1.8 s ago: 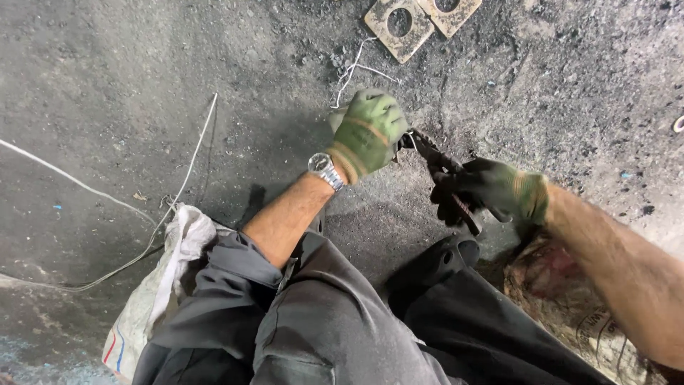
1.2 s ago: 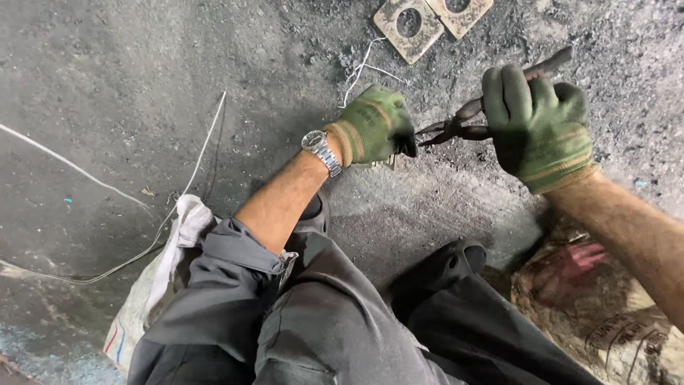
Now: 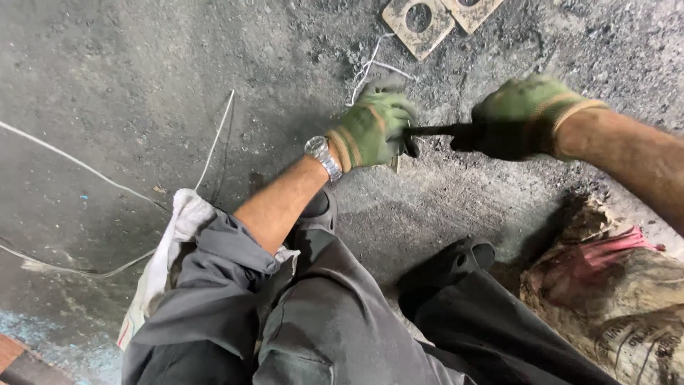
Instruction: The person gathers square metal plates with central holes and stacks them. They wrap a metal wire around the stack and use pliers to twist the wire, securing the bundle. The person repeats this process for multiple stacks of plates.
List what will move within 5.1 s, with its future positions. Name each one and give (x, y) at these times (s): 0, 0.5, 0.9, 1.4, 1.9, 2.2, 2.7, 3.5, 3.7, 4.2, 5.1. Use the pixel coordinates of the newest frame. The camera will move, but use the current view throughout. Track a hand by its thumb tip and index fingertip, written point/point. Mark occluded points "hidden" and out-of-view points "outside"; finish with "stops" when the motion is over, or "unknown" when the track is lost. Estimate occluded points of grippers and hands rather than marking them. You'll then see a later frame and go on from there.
red-handled pliers: (454, 130) (455, 144) (481, 138) (452, 142) (450, 143) (491, 150) (522, 171) stops
stack of square metal plates: (392, 153) (398, 149) (397, 148) (395, 145) (396, 147) (398, 154) (434, 150) (437, 156) (434, 156) (447, 153) (618, 141)
left hand: (415, 144)/(405, 142) (408, 145)/(398, 128) (404, 151)/(396, 143) (407, 150)/(392, 145) (394, 139)/(380, 141) (400, 150)/(398, 128) (395, 139)/(408, 119) (394, 140)/(400, 126) (392, 137)/(395, 129) (390, 139)/(401, 116) outside
right hand: (460, 145)/(503, 148) (455, 159)/(473, 172) (480, 152)/(490, 145) (463, 134)/(483, 130) (448, 155)/(454, 165) (483, 162)/(474, 144) (410, 152)/(419, 142) (395, 142)/(409, 146) (386, 144)/(398, 141) (399, 146)/(409, 136) (614, 151)/(619, 146)

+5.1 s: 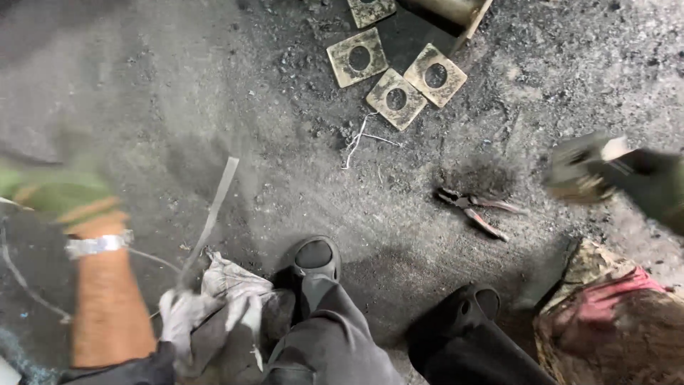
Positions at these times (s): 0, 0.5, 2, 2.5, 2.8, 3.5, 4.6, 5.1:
stack of square metal plates: (586, 169) hidden outside stops
stack of square metal plates: hidden hidden hidden outside outside (448, 148) (416, 163) (416, 161)
long metal wire: (184, 273) (184, 273) (266, 204) (367, 144) (251, 184) (241, 222) (248, 200) (246, 197)

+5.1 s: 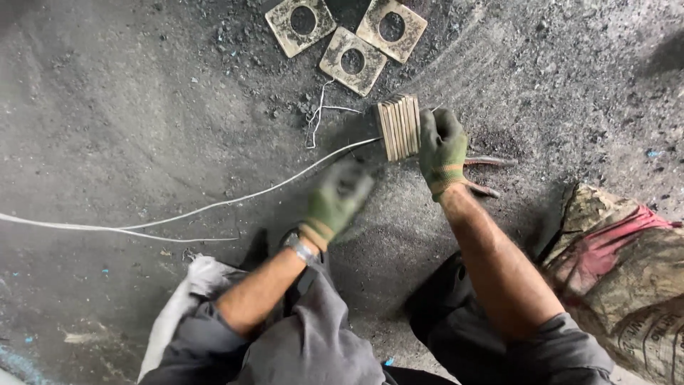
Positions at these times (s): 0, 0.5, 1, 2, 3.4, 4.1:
red-handled pliers: (473, 173) (473, 173) (473, 173) (473, 173) (459, 172) (353, 147)
stack of square metal plates: (398, 127) (404, 130) (394, 142) (365, 148) (338, 155) (340, 154)
long metal wire: (192, 212) (187, 210) (175, 181) (216, 85) (212, 100) (246, 84)
left hand: (364, 181)/(360, 173) (353, 149)/(353, 146) (367, 154)/(365, 151) (342, 180)/(342, 159) (344, 149)/(330, 149) (352, 153)/(329, 138)
right hand: (427, 114)/(425, 127) (437, 117)/(440, 125) (413, 131)/(424, 134) (367, 156)/(363, 147) (471, 191)/(488, 161) (382, 152)/(360, 127)

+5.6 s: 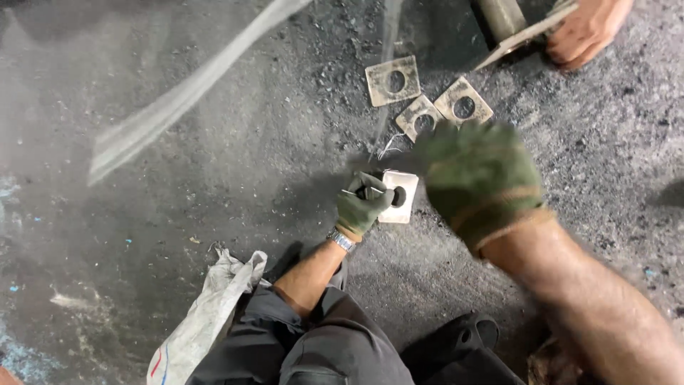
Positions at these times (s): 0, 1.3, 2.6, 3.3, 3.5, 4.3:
red-handled pliers: (422, 160) (390, 140) (517, 199) stops
stack of square metal plates: (394, 197) (409, 196) (435, 198) (431, 195) stops
left hand: (390, 188)/(379, 175) (423, 201)/(414, 184) (450, 203)/(447, 180) (445, 204)/(436, 194) (440, 196)/(433, 187) (451, 218)/(450, 205)
right hand: (438, 171)/(448, 173) (408, 167)/(390, 141) (446, 192)/(442, 195) (439, 218)/(447, 204) (445, 205)/(458, 201) (446, 211)/(445, 211)

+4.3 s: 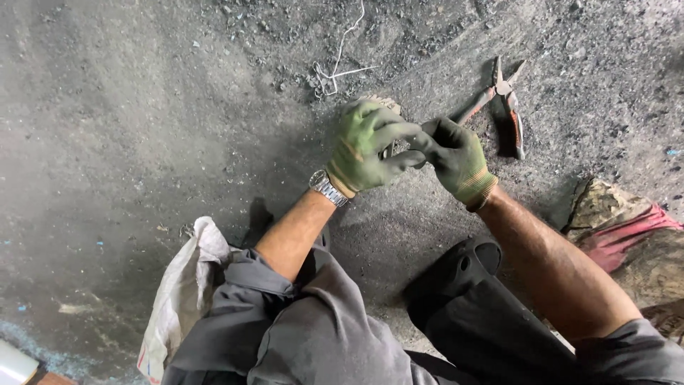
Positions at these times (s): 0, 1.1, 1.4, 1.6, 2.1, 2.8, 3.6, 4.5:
stack of square metal plates: (385, 126) (384, 121) (373, 120) (371, 122) (383, 121) (393, 131) (392, 130) (390, 158)
left hand: (420, 150)/(414, 135) (407, 153)/(407, 147) (395, 144)/(403, 141) (397, 141)/(394, 139) (404, 130)/(394, 121) (407, 107)/(397, 107) (399, 107)/(390, 107) (400, 140)/(390, 140)
right hand: (416, 139)/(417, 138) (420, 147)/(423, 143) (429, 159)/(414, 143) (407, 149)/(416, 143) (407, 141)/(413, 137) (402, 129)/(412, 133) (399, 134)/(406, 134) (398, 160)/(400, 119)

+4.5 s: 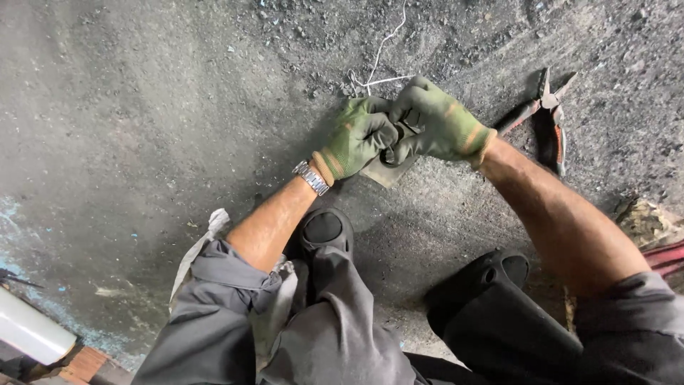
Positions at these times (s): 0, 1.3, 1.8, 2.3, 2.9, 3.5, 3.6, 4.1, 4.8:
red-handled pliers: (543, 115) (543, 115) (543, 115) (543, 115) (543, 115) (543, 115) (543, 115) (543, 115) (493, 142)
stack of square metal plates: (387, 155) (369, 152) (366, 148) (362, 146) (360, 154) (363, 151) (362, 147) (371, 148) (372, 149)
left hand: (397, 137)/(389, 137) (360, 108)/(366, 110) (344, 109)/(365, 122) (333, 106)/(361, 114) (359, 137)/(366, 121) (357, 133)/(359, 125) (361, 130)/(359, 126) (358, 135)/(362, 121) (359, 146)/(364, 132)
right hand: (394, 156)/(397, 116) (365, 163)/(376, 130) (371, 155)/(377, 141) (358, 136)/(376, 131) (386, 150)/(384, 133) (385, 145)/(392, 131) (375, 146)/(392, 135) (474, 109)/(508, 91) (489, 157)/(487, 151)

